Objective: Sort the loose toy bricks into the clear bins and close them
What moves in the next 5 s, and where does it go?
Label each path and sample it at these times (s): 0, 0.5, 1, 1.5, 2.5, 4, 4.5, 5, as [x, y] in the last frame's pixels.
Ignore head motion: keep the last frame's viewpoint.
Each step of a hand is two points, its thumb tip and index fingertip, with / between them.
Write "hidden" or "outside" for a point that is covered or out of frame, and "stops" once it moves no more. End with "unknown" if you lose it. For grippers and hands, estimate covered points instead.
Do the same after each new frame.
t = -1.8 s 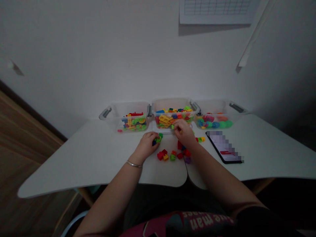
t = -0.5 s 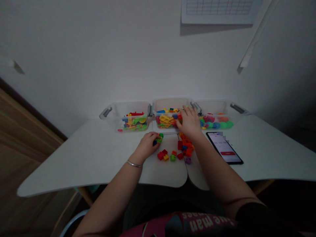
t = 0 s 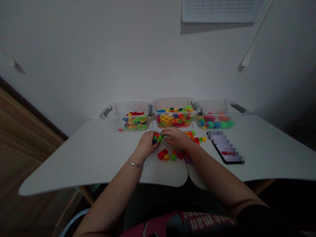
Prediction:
dark green brick: [162, 134] [163, 136] [164, 138] [168, 138] hidden hidden hidden hidden
left hand: [158, 141]/[158, 134] [159, 142]/[155, 129] [158, 142]/[158, 134] [159, 143]/[162, 135] [159, 143]/[162, 138] stops
right hand: [166, 138]/[160, 135] [165, 143]/[159, 137] [169, 138]/[165, 138] [169, 140]/[164, 138] [180, 117]/[178, 110] [167, 142]/[162, 139] [170, 140]/[162, 136] [168, 141]/[164, 139]

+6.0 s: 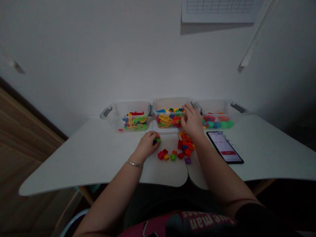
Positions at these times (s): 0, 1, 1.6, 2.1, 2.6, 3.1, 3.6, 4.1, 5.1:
lime green brick: [159, 141] [159, 141] [159, 140] [159, 140] [160, 140] [164, 140] [182, 117] hidden hidden
left hand: [158, 142]/[160, 139] [159, 142]/[160, 136] [158, 142]/[158, 134] [157, 142]/[159, 135] [155, 142]/[156, 136] [157, 143]/[159, 135] [157, 143]/[162, 136] [157, 142]/[160, 135] [159, 143]/[159, 130]
right hand: [183, 116]/[181, 107] [179, 121]/[176, 112] [165, 143]/[162, 143] [165, 143]/[158, 139] [164, 142]/[160, 138] [165, 142]/[160, 140] [182, 120]/[179, 115] [180, 114]/[178, 110] [165, 142]/[162, 138]

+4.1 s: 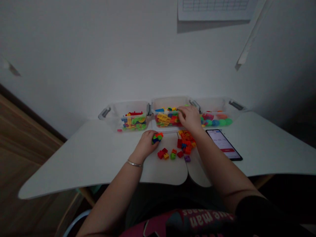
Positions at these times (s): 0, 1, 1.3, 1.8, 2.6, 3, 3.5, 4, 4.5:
lime green brick: hidden hidden hidden [165, 138] [169, 134] [166, 136] [166, 136] [187, 109] hidden
dark blue brick: [156, 140] [156, 141] [157, 140] [162, 139] [164, 134] [160, 136] stops
right hand: [179, 113]/[177, 109] [165, 141]/[161, 137] [166, 140]/[163, 136] [166, 141]/[164, 138] [169, 136]/[166, 133] [165, 139]/[162, 136] [166, 138]/[163, 135] [188, 113]/[183, 111] [181, 120]/[182, 106]

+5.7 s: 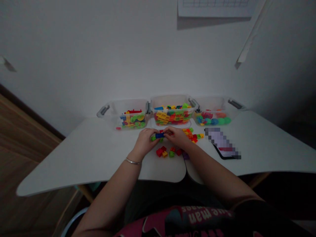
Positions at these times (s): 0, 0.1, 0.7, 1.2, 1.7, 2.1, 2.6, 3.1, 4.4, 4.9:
dark blue brick: [159, 136] [160, 135] [175, 117] [184, 105] hidden hidden hidden hidden hidden hidden
orange brick: [172, 132] [172, 132] [172, 132] [172, 132] [172, 132] [172, 132] [172, 132] [171, 134] [177, 109] [177, 110]
right hand: [164, 135]/[162, 134] [164, 136]/[162, 134] [179, 119]/[178, 118] [190, 109]/[186, 107] [181, 118]/[181, 107] [175, 125]/[171, 124] [174, 132]/[172, 131] [174, 133]/[172, 133] [178, 110]/[178, 107] [175, 116]/[179, 103]

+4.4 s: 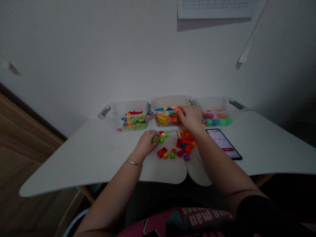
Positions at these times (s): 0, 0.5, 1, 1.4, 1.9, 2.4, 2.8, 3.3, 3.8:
lime green brick: [166, 134] [166, 134] [166, 134] [167, 134] [168, 134] [170, 127] [191, 113] [186, 107] hidden
right hand: [179, 110]/[179, 107] [176, 116]/[180, 104] [169, 129]/[166, 125] [167, 135]/[166, 132] [169, 136]/[167, 134] [173, 129]/[167, 126] [193, 116]/[188, 112] [190, 109]/[183, 105] [181, 111]/[180, 106]

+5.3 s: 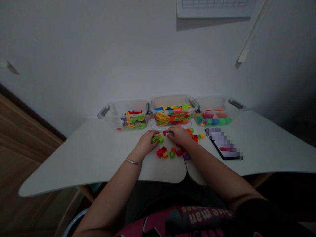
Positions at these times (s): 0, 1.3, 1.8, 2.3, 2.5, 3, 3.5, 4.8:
small white brick: [168, 134] [162, 135] [167, 127] [188, 106] [182, 108] hidden hidden hidden
dark red brick: [165, 133] [158, 135] [157, 135] [156, 134] [156, 135] [157, 136] [159, 137] [190, 106]
right hand: [168, 135]/[166, 133] [161, 139]/[163, 134] [167, 128]/[169, 125] [189, 108]/[187, 103] [184, 112]/[184, 108] [182, 115]/[184, 105] [161, 132]/[161, 127] [191, 109]/[190, 106]

